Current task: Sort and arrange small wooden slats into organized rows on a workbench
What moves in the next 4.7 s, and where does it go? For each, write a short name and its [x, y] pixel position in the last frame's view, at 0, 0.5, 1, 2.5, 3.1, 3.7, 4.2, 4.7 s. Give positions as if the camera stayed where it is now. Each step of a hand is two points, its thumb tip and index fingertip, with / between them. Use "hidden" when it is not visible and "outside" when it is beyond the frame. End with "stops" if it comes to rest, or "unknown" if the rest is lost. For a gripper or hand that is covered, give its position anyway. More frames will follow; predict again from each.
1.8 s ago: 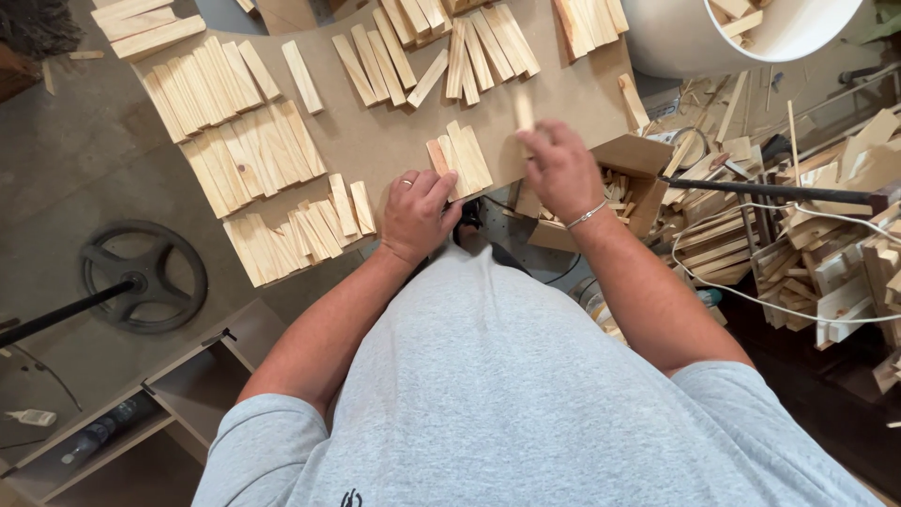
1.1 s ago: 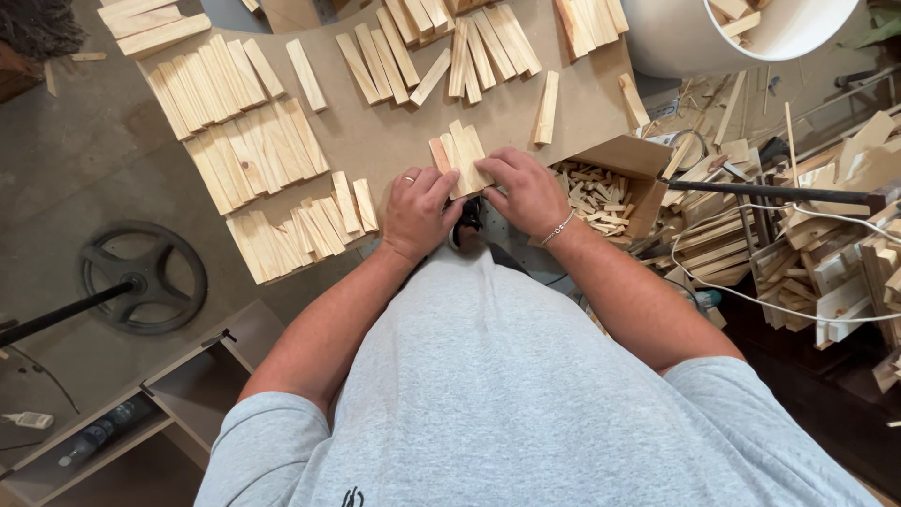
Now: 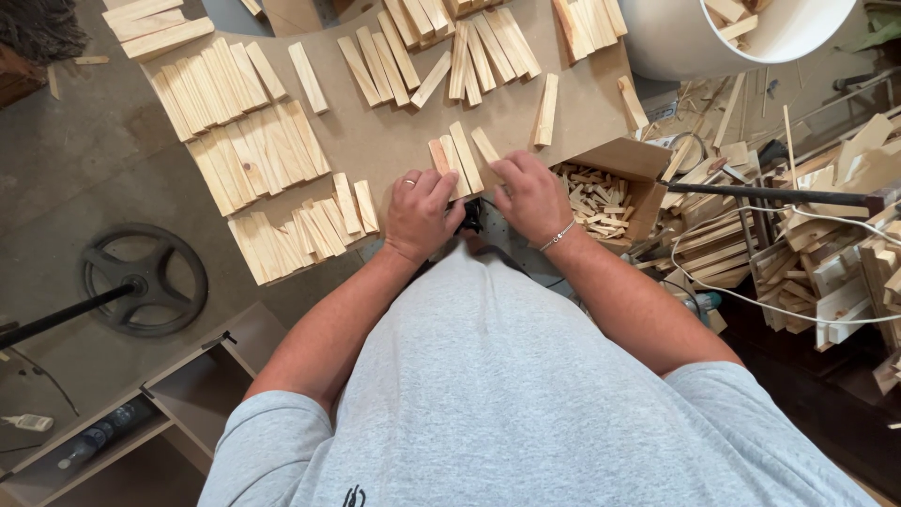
short reddish wooden slat: [441, 161] [420, 174] [419, 175] [410, 182] [407, 181] [413, 183] hidden hidden
pale wooden slat: [489, 154] [434, 169] [442, 156] [440, 148] [323, 89] [320, 83] [289, 119] [314, 130]
short pale wooden slat: [455, 162] [455, 162] [457, 144] hidden hidden hidden hidden hidden
long pale wooden slat: [466, 156] [466, 156] [471, 135] hidden hidden hidden hidden hidden
left hand: [464, 198]/[455, 178] [446, 208]/[436, 203] [444, 213]/[437, 190] [429, 213]/[428, 205] [414, 211]/[420, 197] [432, 226]/[422, 195] [413, 212]/[417, 213] [415, 214]/[418, 221]
right hand: [497, 185]/[493, 166] [447, 197]/[450, 176] [457, 184]/[463, 176] [447, 188]/[469, 173] [388, 93]/[409, 97] [330, 128]/[348, 120] [309, 152]/[315, 137] [320, 156]/[330, 141]

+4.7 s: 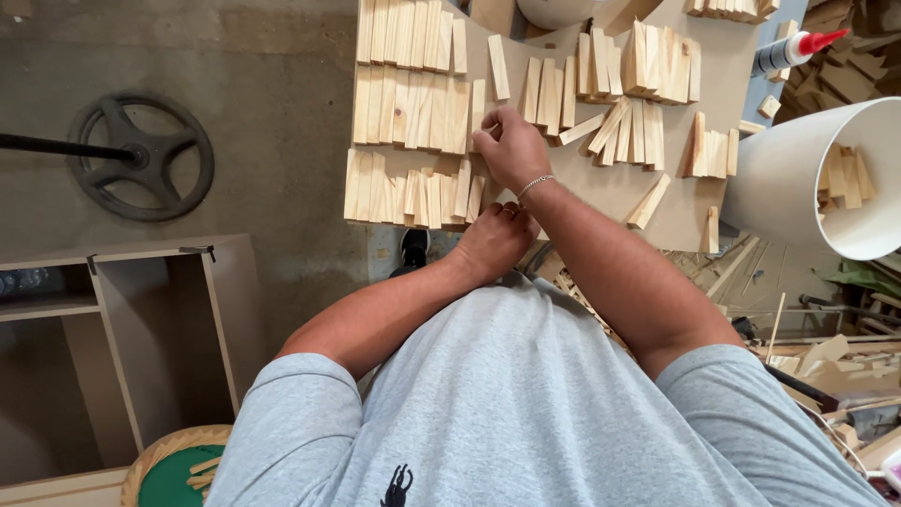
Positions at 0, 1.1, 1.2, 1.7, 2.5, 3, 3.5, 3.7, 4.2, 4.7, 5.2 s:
short reddish wooden slat: hidden [547, 199] [560, 201] [574, 203] [561, 198] [557, 211] stops
long pale wooden slat: [649, 201] [649, 204] [634, 211] [579, 212] [562, 201] [566, 199] [572, 185] [546, 177] [548, 124] [513, 138] [595, 54]
left hand: [524, 227]/[523, 234] [542, 235]/[544, 228] [553, 235]/[555, 230] [568, 241]/[581, 221] [564, 234]/[568, 223] [560, 247]/[554, 242] stops
right hand: [473, 137]/[484, 129] [645, 206]/[670, 205] [621, 218]/[640, 214] [587, 227]/[598, 234] [573, 233]/[578, 221] [568, 218]/[579, 205] [575, 216]/[590, 212] [548, 212]/[565, 204] [544, 160]/[564, 160] [509, 168]/[530, 170] [599, 77]/[606, 77]

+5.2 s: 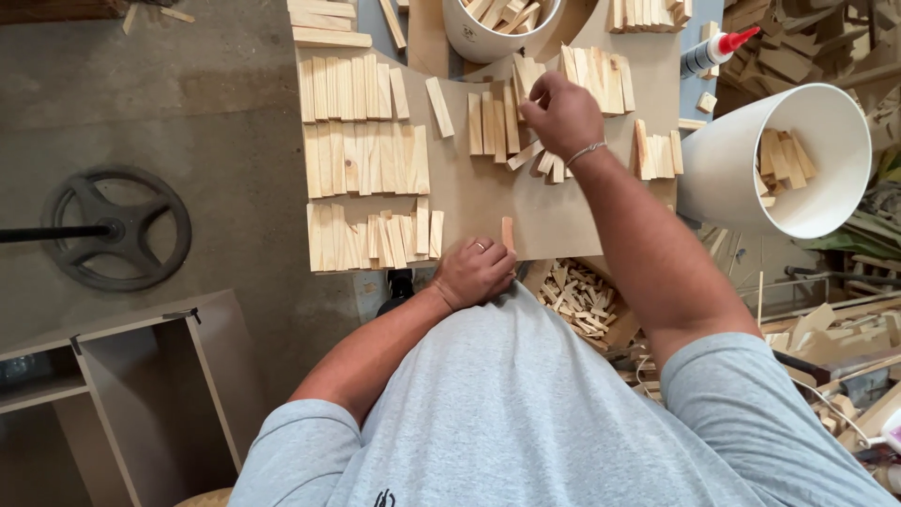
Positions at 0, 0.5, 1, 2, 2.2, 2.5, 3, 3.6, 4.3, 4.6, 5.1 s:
short reddish wooden slat: [508, 235] [506, 235] [506, 234] [515, 231] [531, 223] [534, 218] stops
short pale wooden slat: hidden hidden hidden [548, 225] [536, 226] [540, 226] [542, 225] [798, 172] hidden hidden hidden
left hand: [516, 270]/[508, 261] [512, 269]/[506, 264] [513, 269]/[508, 259] [529, 266]/[519, 250] [537, 258]/[536, 242] [541, 255]/[541, 238] [533, 258]/[539, 236] [540, 255]/[533, 236] stops
right hand: [527, 105]/[535, 104] [478, 126]/[498, 132] [520, 107]/[502, 68] [552, 238]/[555, 225] [544, 239]/[543, 228] [548, 243]/[546, 229] [539, 251]/[549, 221] [777, 157]/[796, 146] [609, 108]/[623, 88] [607, 102]/[620, 76] [607, 99]/[625, 64]

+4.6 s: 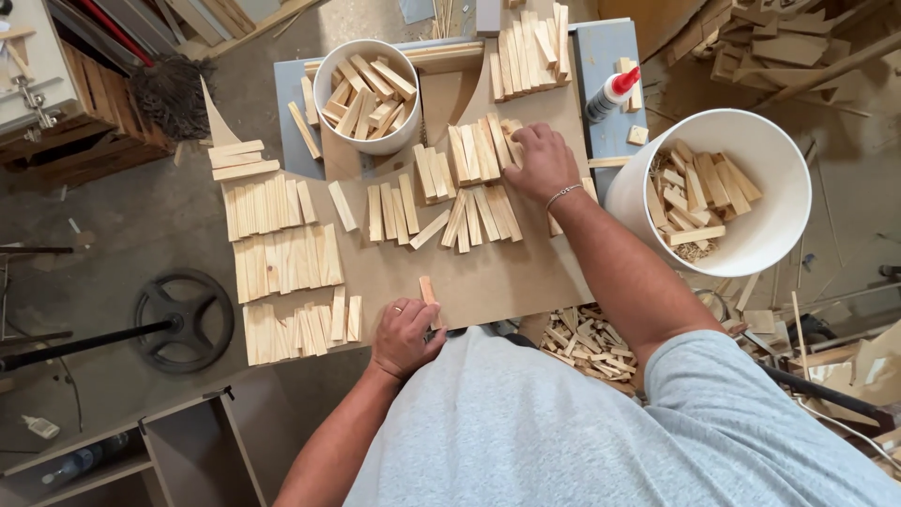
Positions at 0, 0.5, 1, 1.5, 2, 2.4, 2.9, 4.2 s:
short reddish wooden slat: [428, 293] [429, 293] [429, 301] [418, 311] [417, 310] [419, 300] [419, 299] [384, 320]
bunch of knotty wooden slats: [505, 144] [501, 143] [508, 137] [452, 298] [447, 305] [448, 298] [448, 299] [424, 301]
pale wooden slat: hidden hidden hidden [450, 295] [441, 297] [441, 288] [440, 288] [418, 331]
left hand: [445, 324]/[437, 309] [447, 324]/[437, 310] [447, 331]/[439, 315] [445, 341]/[436, 319] [445, 338]/[438, 313] [446, 330]/[438, 304] [446, 329]/[438, 303] [403, 344]/[394, 351]
right hand: [505, 167]/[515, 141] [502, 166]/[514, 130] [510, 160]/[528, 134] [451, 321]/[472, 298] [466, 342]/[468, 305] [465, 324]/[470, 298] [470, 323]/[472, 296] [428, 349]/[431, 338]

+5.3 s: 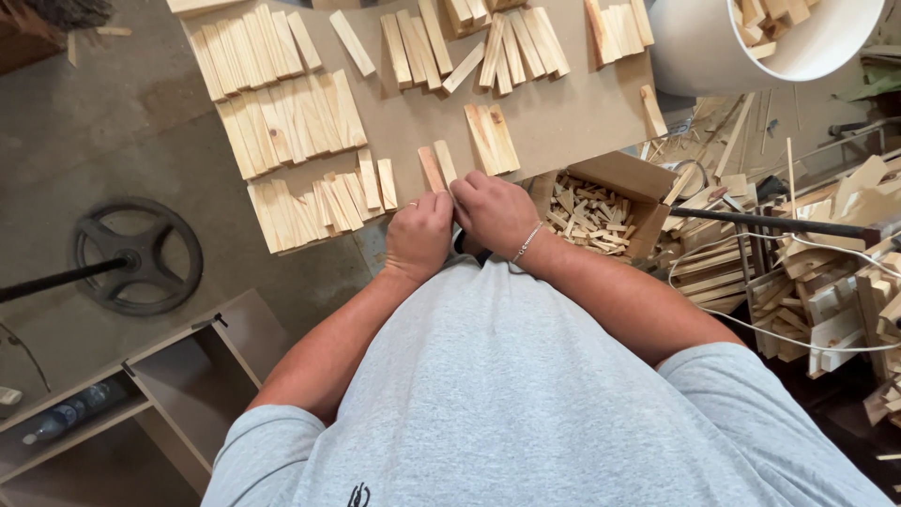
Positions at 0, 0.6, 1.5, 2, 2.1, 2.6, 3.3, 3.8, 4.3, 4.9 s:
short reddish wooden slat: [431, 170] [430, 169] [444, 156] stops
bunch of knotty wooden slats: [491, 138] [491, 138] [495, 138] [492, 140] [492, 140] [492, 140] [492, 140] [492, 140] [534, 102] outside
pale wooden slat: [446, 166] [458, 140] [480, 142] [480, 143] [480, 143] [480, 143] [480, 143] [480, 143] hidden hidden
red-edged wooden slat: [598, 30] [598, 30] [598, 30] [598, 30] [603, 24] [583, 106] [598, 96] [588, 32] stops
left hand: [442, 210]/[442, 214] [450, 207]/[443, 210] [472, 194]/[454, 185] [475, 189]/[455, 162] [479, 188]/[460, 160] [499, 182]/[489, 161] [479, 202]/[468, 185] [466, 222]/[459, 215] [433, 234]/[427, 231] [429, 248]/[432, 255]
right hand: [457, 204]/[464, 200] [482, 172]/[484, 163] [514, 180]/[508, 145] [594, 67]/[612, 36] [591, 64]/[608, 43] [609, 117]/[607, 110] [599, 119]/[606, 103] [495, 150]/[518, 117] [520, 139]/[548, 106] outside

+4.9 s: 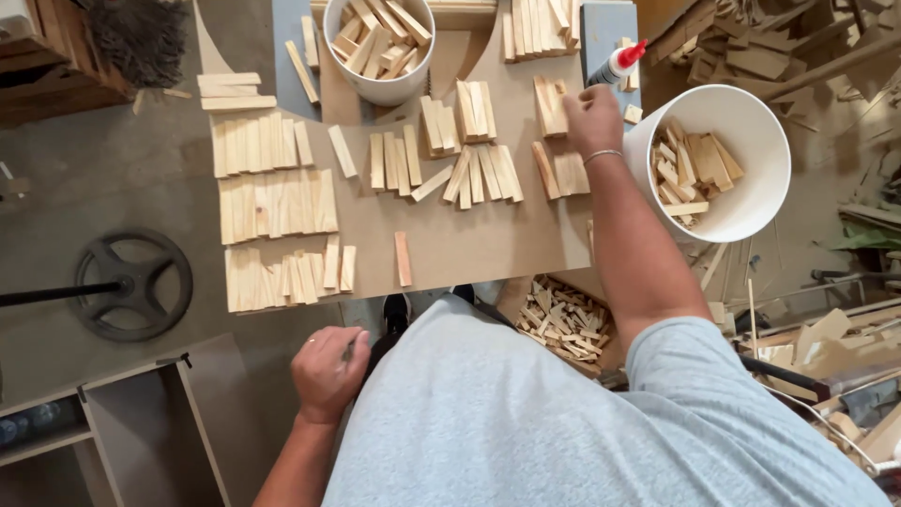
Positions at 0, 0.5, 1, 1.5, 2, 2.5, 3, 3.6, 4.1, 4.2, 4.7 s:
bunch of knotty wooden slats: [553, 107] [552, 103] [542, 97] [542, 97] [542, 97] [542, 97] [539, 94] [546, 98] stops
long yellowish wooden slat: [412, 155] [412, 155] [412, 155] [406, 146] [408, 155] [523, 101] [526, 104] [536, 101] stops
large white plastic bucket: [708, 163] [708, 163] [708, 163] [708, 163] [708, 163] [708, 163] [708, 163] [708, 163] [708, 163] [699, 167] [691, 170]
left hand: [359, 332]/[362, 338] [371, 329]/[373, 335] [356, 261]/[348, 259] [378, 180]/[361, 158] [370, 173]/[366, 166] [397, 201]/[396, 193] [366, 217]/[365, 211] [357, 222]/[355, 215] [357, 225]/[356, 218] [349, 225]/[347, 216] [357, 226]/[354, 216]
right hand: [568, 98]/[579, 102] [557, 129]/[568, 109] [420, 190]/[424, 173] [391, 186]/[408, 169] [410, 174]/[416, 167] [533, 121]/[536, 122] [534, 138]/[524, 118] [549, 123]/[552, 87] [553, 141]/[563, 107] [674, 85]/[751, 67] [619, 185]/[637, 194]

